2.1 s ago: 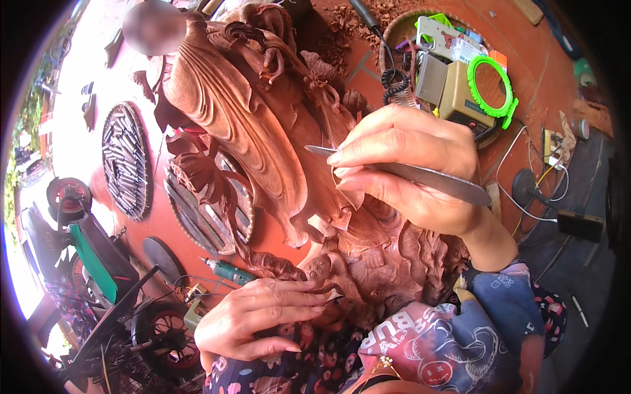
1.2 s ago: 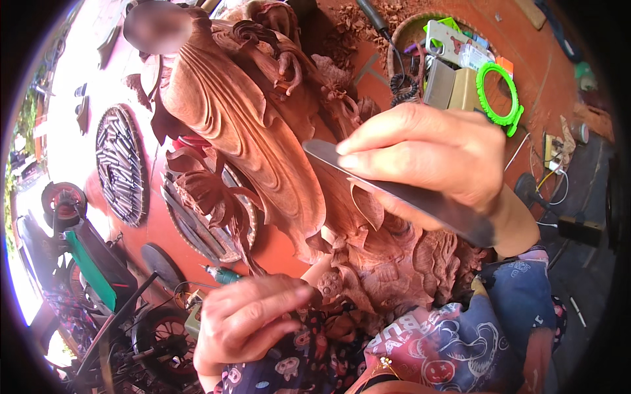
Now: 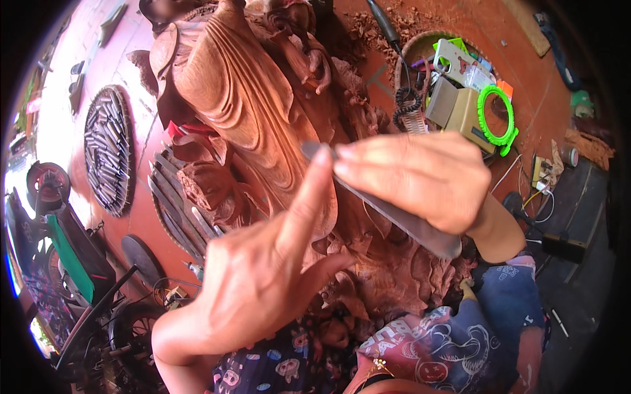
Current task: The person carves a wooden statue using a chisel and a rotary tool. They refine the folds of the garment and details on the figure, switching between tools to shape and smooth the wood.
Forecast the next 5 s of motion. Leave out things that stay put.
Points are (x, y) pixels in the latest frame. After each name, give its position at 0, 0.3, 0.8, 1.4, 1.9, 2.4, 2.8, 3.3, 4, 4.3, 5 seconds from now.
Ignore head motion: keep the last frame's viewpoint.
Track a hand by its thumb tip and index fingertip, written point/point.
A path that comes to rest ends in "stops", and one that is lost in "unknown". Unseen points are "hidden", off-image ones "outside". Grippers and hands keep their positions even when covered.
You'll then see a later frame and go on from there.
flat metal scraper blade: (380, 205) (377, 207) (379, 215) (376, 216) (376, 214) (367, 205) (380, 210) (380, 194) (404, 168) (407, 169) (384, 169)
left hand: (333, 258)/(310, 138) (334, 269)/(312, 143) (330, 275)/(316, 155) (325, 271)/(315, 148) (317, 272)/(314, 159) (332, 265)/(320, 145) (335, 272)/(324, 147) (328, 264)/(320, 138) (405, 205)/(431, 173) (378, 171)/(417, 173) (368, 175)/(415, 159)
right hand: (363, 184)/(347, 155) (362, 188)/(347, 158) (367, 201)/(351, 171) (363, 197)/(342, 162) (367, 201)/(351, 171) (368, 206)/(348, 166) (377, 199)/(354, 166) (376, 180)/(353, 160) (364, 157)/(340, 136) (358, 159)/(336, 136) (362, 162)/(339, 143)

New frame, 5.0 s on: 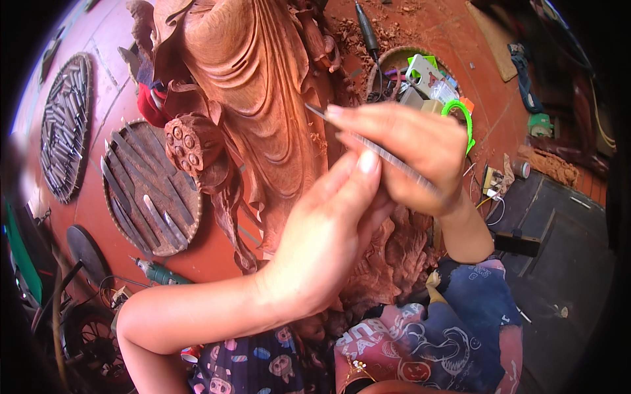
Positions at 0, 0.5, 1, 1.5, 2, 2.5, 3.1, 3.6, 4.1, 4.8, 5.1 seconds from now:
flat metal scraper blade: (377, 149) (385, 197) (367, 202) (382, 180) (374, 222) (383, 202) (424, 271) (376, 199) (369, 211) (381, 218) (384, 227)
left hand: (368, 149)/(401, 145) (364, 184)/(392, 175) (354, 198)/(381, 189) (358, 188)/(388, 184) (352, 213)/(383, 208) (348, 207)/(383, 212) (355, 367)/(373, 352) (418, 315)/(475, 287) (298, 307)/(321, 296) (293, 277)/(308, 270) (290, 277)/(306, 270)
right hand: (353, 142)/(339, 119) (352, 175)/(340, 153) (350, 185)/(338, 156) (349, 175)/(337, 147) (352, 207)/(344, 174) (347, 184)/(340, 164) (390, 252)/(393, 234) (344, 193)/(350, 181) (328, 174)/(333, 168) (336, 177)/(340, 178) (334, 186)/(340, 191)

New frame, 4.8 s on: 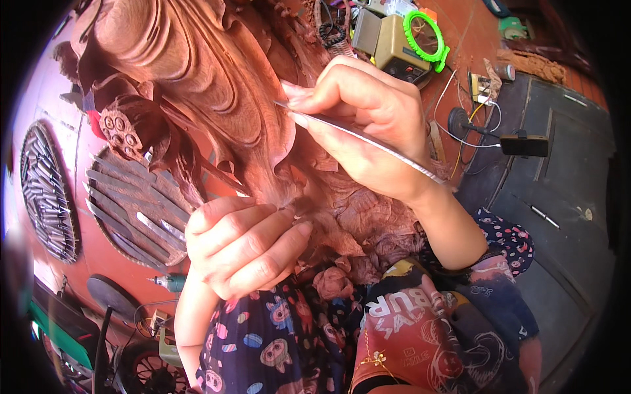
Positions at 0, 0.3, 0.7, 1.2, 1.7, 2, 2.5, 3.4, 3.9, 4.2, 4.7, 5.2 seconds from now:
flat metal scraper blade: (369, 139) (376, 147) (380, 124) (379, 141) (376, 173) (381, 155) (382, 160) (379, 168) (389, 94) (382, 86) (362, 105) (364, 108)
left hand: (293, 237)/(305, 223) (290, 238)/(304, 224) (291, 234)/(304, 222) (306, 249)/(304, 223) (304, 250)/(305, 226) (301, 249)/(304, 225) (298, 241)/(309, 223) (300, 237)/(312, 219) (297, 240)/(309, 220) stops
right hand: (302, 110)/(306, 108) (303, 120)/(311, 122) (303, 121)/(310, 123) (305, 135)/(315, 129) (309, 134)/(319, 137) (311, 132)/(321, 136) (312, 137)/(315, 137) (315, 138)/(316, 134) (323, 124)/(322, 98) (311, 124)/(319, 117) (299, 133)/(304, 124) (294, 134)/(298, 122)

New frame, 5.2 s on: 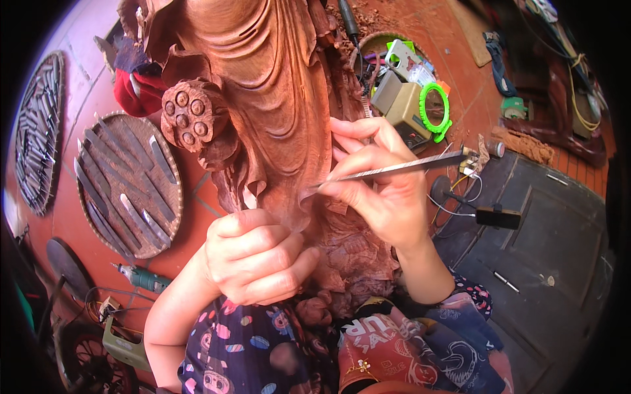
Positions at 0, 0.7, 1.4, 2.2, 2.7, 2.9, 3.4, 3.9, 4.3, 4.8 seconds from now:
flat metal scraper blade: (389, 169) (490, 123) (458, 124) (402, 156) (378, 154) (358, 175) (389, 156) (394, 160) (373, 194) (387, 172)
left hand: (298, 266)/(311, 251) (289, 264)/(305, 247) (268, 273)/(283, 254) (281, 255)/(300, 237) (288, 263)/(303, 238) (286, 258)/(304, 240) (293, 263)/(305, 240) (299, 269)/(304, 241) stops
right hand: (326, 173)/(332, 165) (494, 130)/(447, 131) (468, 116)/(433, 85) (345, 144)/(346, 120) (335, 131)/(338, 115) (328, 137)/(332, 134) (333, 131)/(341, 128) (337, 133)/(343, 133) (331, 149)/(338, 153) (334, 149)/(342, 150)

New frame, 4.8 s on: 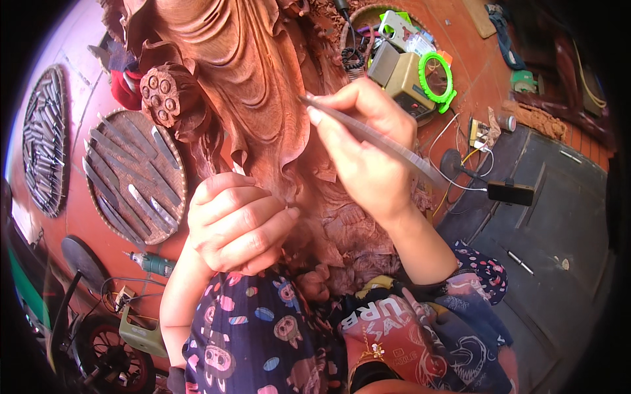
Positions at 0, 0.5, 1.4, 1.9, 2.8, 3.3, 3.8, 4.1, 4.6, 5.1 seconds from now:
flat metal scraper blade: (375, 139) (381, 154) (379, 159) (379, 161) (293, 244) (277, 186) (274, 140) (281, 136) (281, 176) (275, 170)
left hand: (288, 237)/(293, 209) (291, 239)/(294, 208) (293, 234)/(297, 206) (293, 235)/(304, 207) (281, 233)/(301, 202) (283, 192)/(284, 162) (273, 160)/(270, 125) (272, 160)/(274, 121) (264, 195)/(278, 156) (261, 205)/(264, 162)
right hand: (318, 119)/(325, 119) (321, 126)/(329, 129) (328, 128)/(331, 129) (322, 141)/(331, 135) (290, 266)/(291, 258) (263, 333)/(273, 315) (265, 293)/(274, 272) (260, 294)/(275, 270) (275, 333)/(287, 312) (263, 313)/(272, 297)

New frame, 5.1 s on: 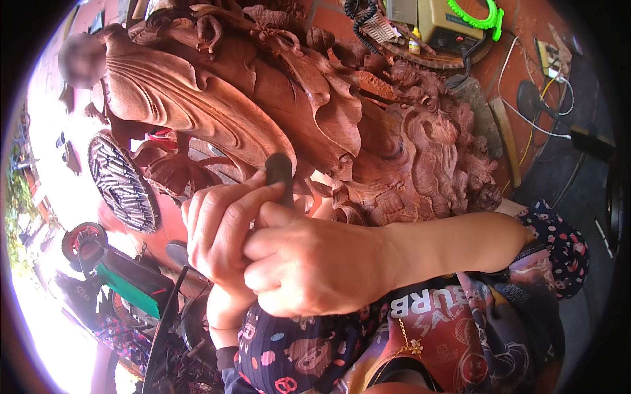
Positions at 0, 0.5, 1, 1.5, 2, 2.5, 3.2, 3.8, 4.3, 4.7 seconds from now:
flat metal scraper blade: (280, 187) (274, 171) (270, 164) (284, 189) (279, 179) (267, 207) (277, 177) (284, 180) (271, 243) (259, 261)
left hand: (278, 220)/(265, 185) (273, 199)/(263, 165) (269, 195)/(259, 158) (278, 212)/(275, 185) (272, 206)/(268, 175) (282, 218)/(259, 212) (278, 195)/(261, 172) (278, 194)/(270, 173) (303, 252)/(258, 251) (276, 272)/(240, 271)
right hand: (280, 311)/(286, 300) (280, 299)/(290, 289) (289, 308)/(301, 297) (299, 318)/(313, 305) (273, 312)/(278, 300) (263, 328)/(272, 326) (265, 304)/(263, 294) (264, 304)/(270, 299) (283, 333)/(281, 325) (272, 359)/(272, 352)

